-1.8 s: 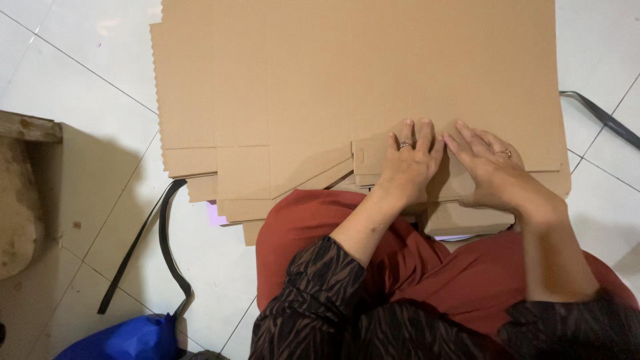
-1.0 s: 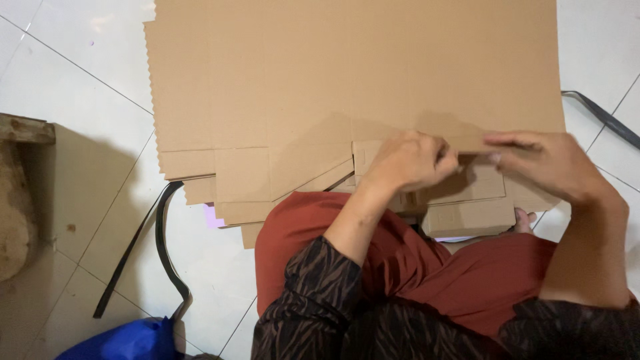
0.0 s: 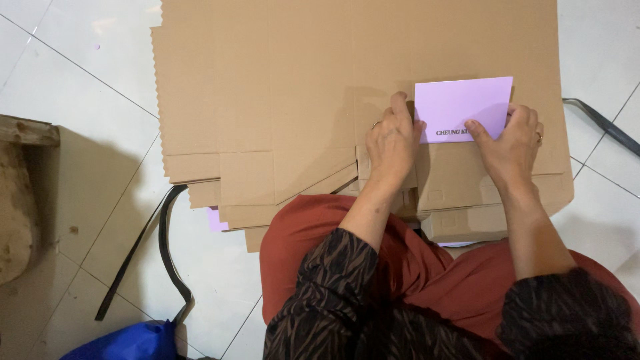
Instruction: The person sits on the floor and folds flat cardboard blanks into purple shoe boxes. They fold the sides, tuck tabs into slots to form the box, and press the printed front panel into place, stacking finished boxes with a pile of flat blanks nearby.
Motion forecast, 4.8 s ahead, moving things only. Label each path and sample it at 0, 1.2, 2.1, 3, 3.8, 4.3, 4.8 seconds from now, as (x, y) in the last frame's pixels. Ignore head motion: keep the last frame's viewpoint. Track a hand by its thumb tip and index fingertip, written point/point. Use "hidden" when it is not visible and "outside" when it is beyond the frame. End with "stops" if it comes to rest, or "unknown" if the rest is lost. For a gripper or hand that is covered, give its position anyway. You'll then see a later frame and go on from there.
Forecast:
brown and purple cardboard box blank: (378, 68) outside hidden outside outside outside outside
left hand: (421, 125)/(400, 97) outside outside outside (626, 297)/(620, 205) (441, 263)/(415, 229) outside
right hand: (465, 125)/(504, 109) outside unknown

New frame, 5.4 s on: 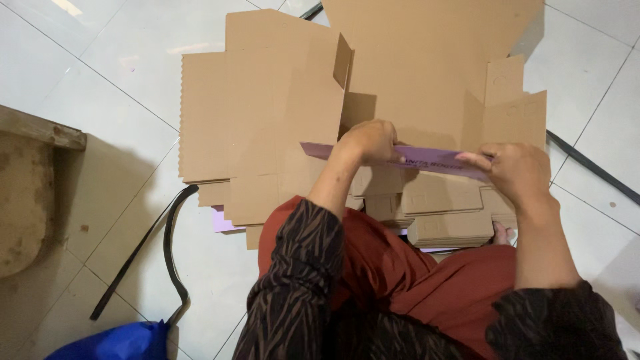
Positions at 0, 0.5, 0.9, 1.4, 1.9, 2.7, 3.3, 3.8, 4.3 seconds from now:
brown and purple cardboard box blank: (425, 70) (420, 83) (423, 76) (434, 72) (428, 63) (427, 65) (437, 63) (439, 66) (426, 65)
left hand: (400, 163)/(389, 154) (408, 154)/(384, 152) (342, 115)/(322, 130) (400, 140)/(409, 137) (406, 170)/(421, 155) (422, 172)/(426, 168) (430, 146)/(415, 152) (433, 164)/(419, 165) (435, 148)/(416, 155)
right hand: (457, 165)/(481, 170) (453, 170)/(482, 171) (457, 161)/(486, 166) (481, 138)/(477, 143) (471, 155)/(471, 137) (466, 154)/(484, 118) (460, 160)/(475, 122) (440, 162)/(472, 128) (437, 158)/(435, 161)

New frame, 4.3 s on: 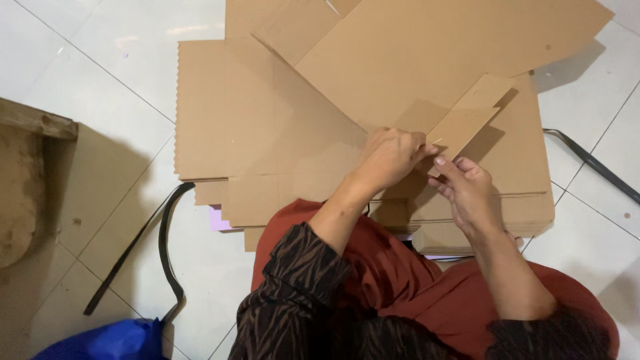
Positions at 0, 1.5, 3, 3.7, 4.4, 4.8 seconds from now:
brown and purple cardboard box blank: (430, 50) (442, 66) (439, 42) (437, 45) stops
left hand: (438, 147)/(415, 154) (441, 144)/(426, 156) (429, 128)/(421, 139) (422, 142)/(420, 138) (423, 135)/(421, 137) (424, 133)/(422, 139)
right hand: (440, 159)/(437, 161) (448, 168)/(448, 175) (429, 152)/(427, 158) (426, 149)/(420, 153) (433, 153)/(426, 150) (430, 150)/(423, 145)

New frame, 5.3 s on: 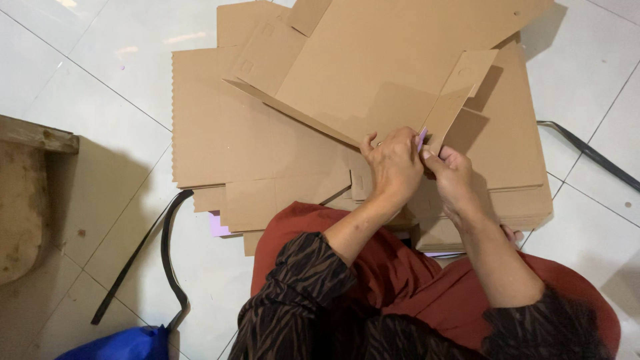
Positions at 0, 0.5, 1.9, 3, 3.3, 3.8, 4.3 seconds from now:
brown and purple cardboard box blank: (395, 50) (396, 49) (403, 51) (411, 49) (446, 46) (565, 124) (582, 141)
left hand: (416, 139)/(417, 142) (417, 146)/(418, 144) (421, 141)/(416, 148) (434, 161)/(440, 137) (431, 168)/(447, 145) (441, 164)/(447, 166) (441, 155)/(441, 156)
right hand: (424, 151)/(417, 152) (429, 152)/(419, 149) (426, 156)/(423, 162) (438, 155)/(438, 150) (481, 150)/(485, 154) (469, 170)/(461, 174) (461, 168)/(456, 169)

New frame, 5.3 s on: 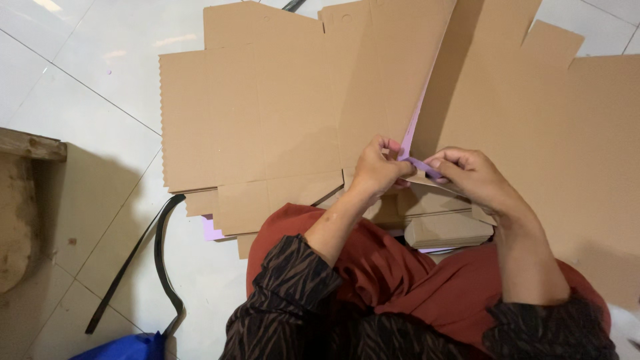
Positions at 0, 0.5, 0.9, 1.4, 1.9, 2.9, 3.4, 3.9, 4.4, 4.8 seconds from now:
brown and purple cardboard box blank: (545, 138) (550, 141) (551, 138) (553, 137) (517, 98) (388, 56) (386, 61) (387, 61) (380, 52) (381, 60)
left hand: (414, 167)/(398, 149) (418, 176)/(409, 147) (416, 177)/(422, 132) (425, 187)/(427, 173) (416, 153)/(409, 153) (429, 173)/(421, 162) (426, 166)/(416, 165) (421, 158)/(414, 162) (424, 148)/(419, 148) (424, 152)/(420, 153)
right hand: (435, 163)/(426, 170) (438, 181)/(433, 172) (436, 185)/(431, 175) (435, 192)/(443, 173) (451, 172)/(456, 160) (433, 165)/(430, 168) (437, 170)/(439, 176) (437, 168)/(435, 171) (441, 159)/(436, 158) (438, 163)/(433, 160)

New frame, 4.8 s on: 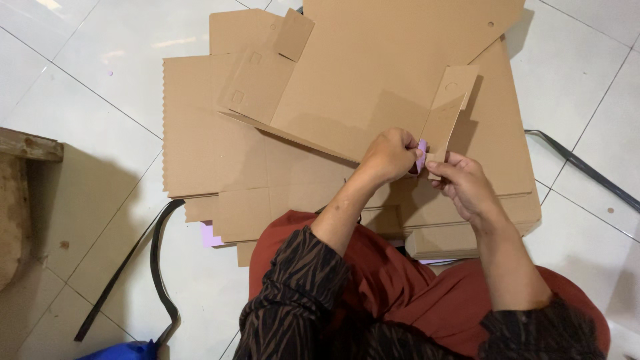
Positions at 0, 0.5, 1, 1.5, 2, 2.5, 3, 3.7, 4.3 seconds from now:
brown and purple cardboard box blank: (378, 62) (379, 65) (378, 65) (378, 62) (373, 58) (376, 57) (374, 53) (375, 54) (373, 49)
right hand: (433, 163)/(428, 161) (431, 165)/(427, 164) (431, 168)/(427, 169) (434, 167)/(430, 167) (435, 161)/(433, 161) (442, 156)/(434, 157) (442, 155)/(448, 166) (434, 161)/(429, 161) (427, 163)/(424, 160)

